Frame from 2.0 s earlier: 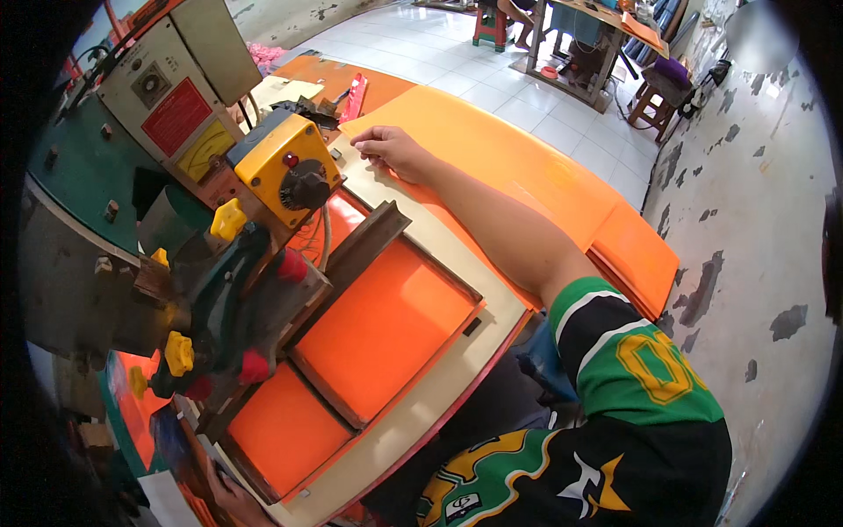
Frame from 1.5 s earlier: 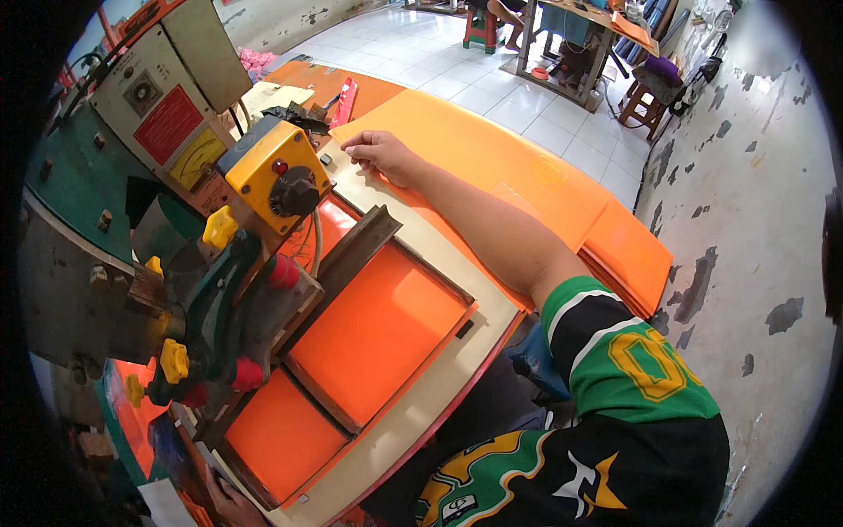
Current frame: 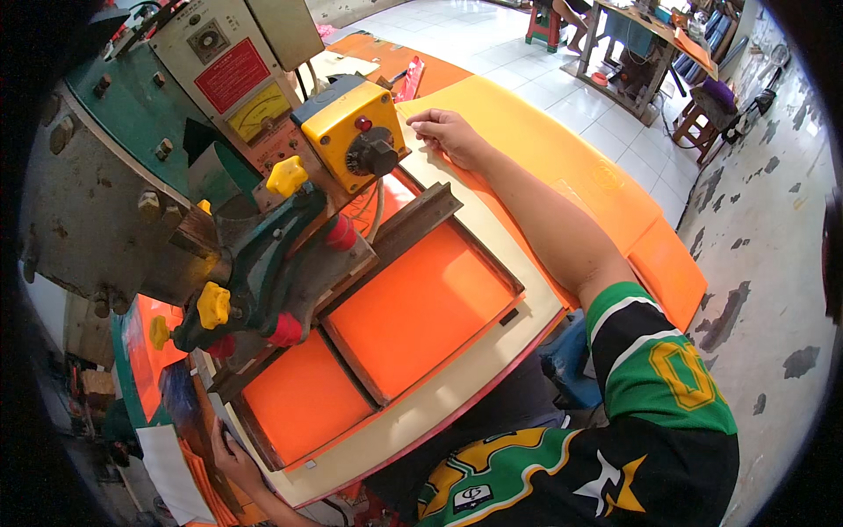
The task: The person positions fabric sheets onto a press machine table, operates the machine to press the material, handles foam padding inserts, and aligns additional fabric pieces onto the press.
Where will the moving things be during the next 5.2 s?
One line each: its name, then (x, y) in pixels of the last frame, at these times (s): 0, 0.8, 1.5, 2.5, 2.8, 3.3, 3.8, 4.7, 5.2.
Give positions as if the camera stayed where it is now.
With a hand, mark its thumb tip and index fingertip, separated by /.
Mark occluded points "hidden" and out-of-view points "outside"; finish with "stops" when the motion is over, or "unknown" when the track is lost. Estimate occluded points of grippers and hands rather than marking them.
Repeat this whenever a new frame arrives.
right hand: (416, 125)/(409, 125) (415, 125)/(408, 124) (416, 126)/(409, 126) (425, 117)/(417, 117) (432, 117)/(427, 117) (431, 110)/(427, 112) (420, 122)/(411, 121) (420, 121)/(413, 121) (423, 118)/(421, 122)

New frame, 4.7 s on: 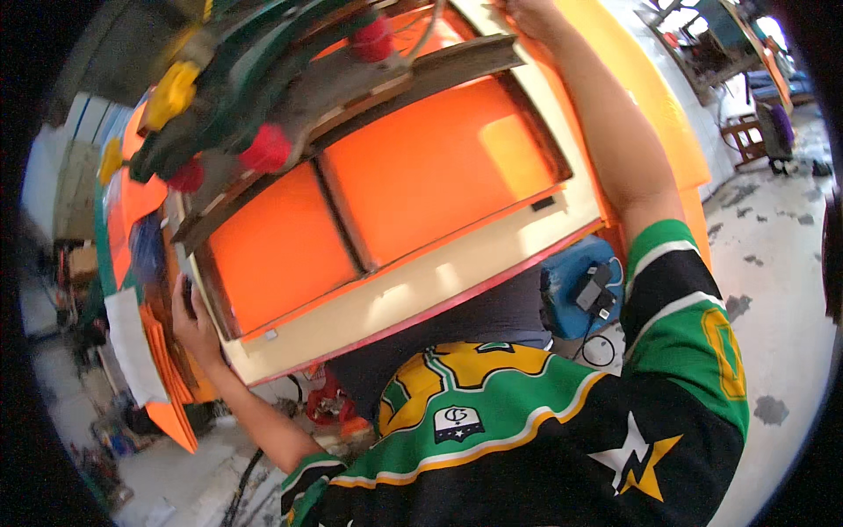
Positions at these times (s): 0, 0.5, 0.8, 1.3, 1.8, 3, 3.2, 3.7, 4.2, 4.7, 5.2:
large yellow-orange fabric sheet: (645, 86) (645, 86) (645, 86) (645, 86) (645, 86) (637, 79) (643, 73) (640, 66) (650, 76) stops
right hand: outside outside outside outside outside outside outside (497, 2)/outside (489, 1)/(503, 1) outside outside

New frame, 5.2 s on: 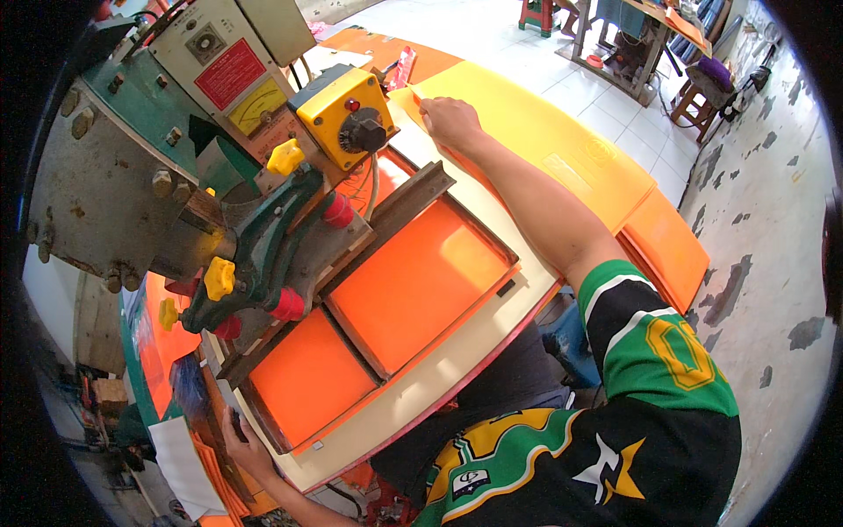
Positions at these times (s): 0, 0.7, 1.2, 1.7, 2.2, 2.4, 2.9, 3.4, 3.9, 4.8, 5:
large yellow-orange fabric sheet: (556, 141) (555, 142) (556, 143) (557, 143) (557, 145) (557, 143) (559, 132) (529, 121) (538, 120) stops
right hand: (426, 119)/(426, 107) (428, 114)/(430, 110) (422, 125)/(426, 107) (430, 112)/(431, 104) (443, 99)/(443, 86) (450, 91)/(451, 90) (455, 88)/(455, 82) (449, 88)/(449, 89) (449, 85)/(447, 85) stops

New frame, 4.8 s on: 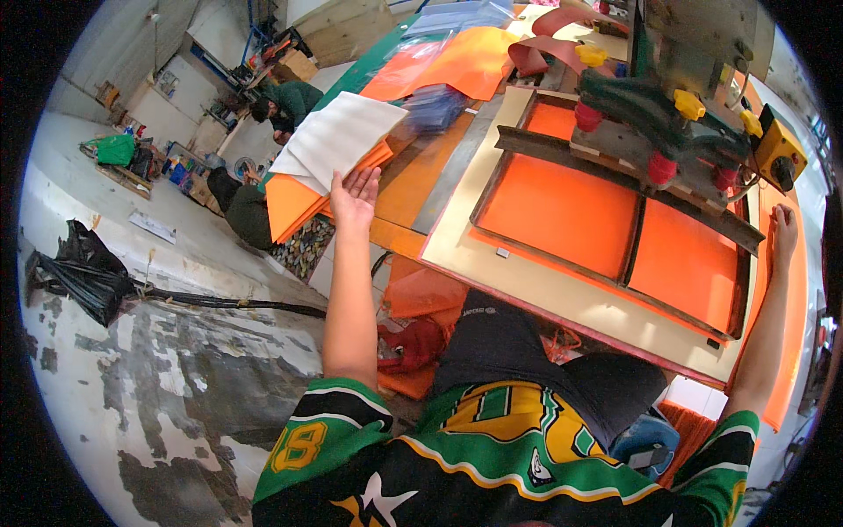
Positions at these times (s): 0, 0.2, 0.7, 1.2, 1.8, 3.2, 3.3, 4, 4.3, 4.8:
stack of white foam pads: (339, 140) (341, 139) (339, 140) (355, 161) (359, 164) (526, 141) (540, 144) (613, 212) (654, 226) (660, 235)
large yellow-orange fabric sheet: (794, 303) (796, 304) (795, 305) (796, 303) (799, 302) (785, 323) (787, 321) stops
left hand: (334, 171)/(358, 170) (329, 172)/(353, 170) (324, 175)/(345, 175) (339, 219)/(359, 215) (331, 194)/(331, 186) (433, 251)/(457, 220) (442, 249)/(468, 220) (519, 278)/(513, 222) (537, 263)/(478, 147) (587, 268)/(567, 218)

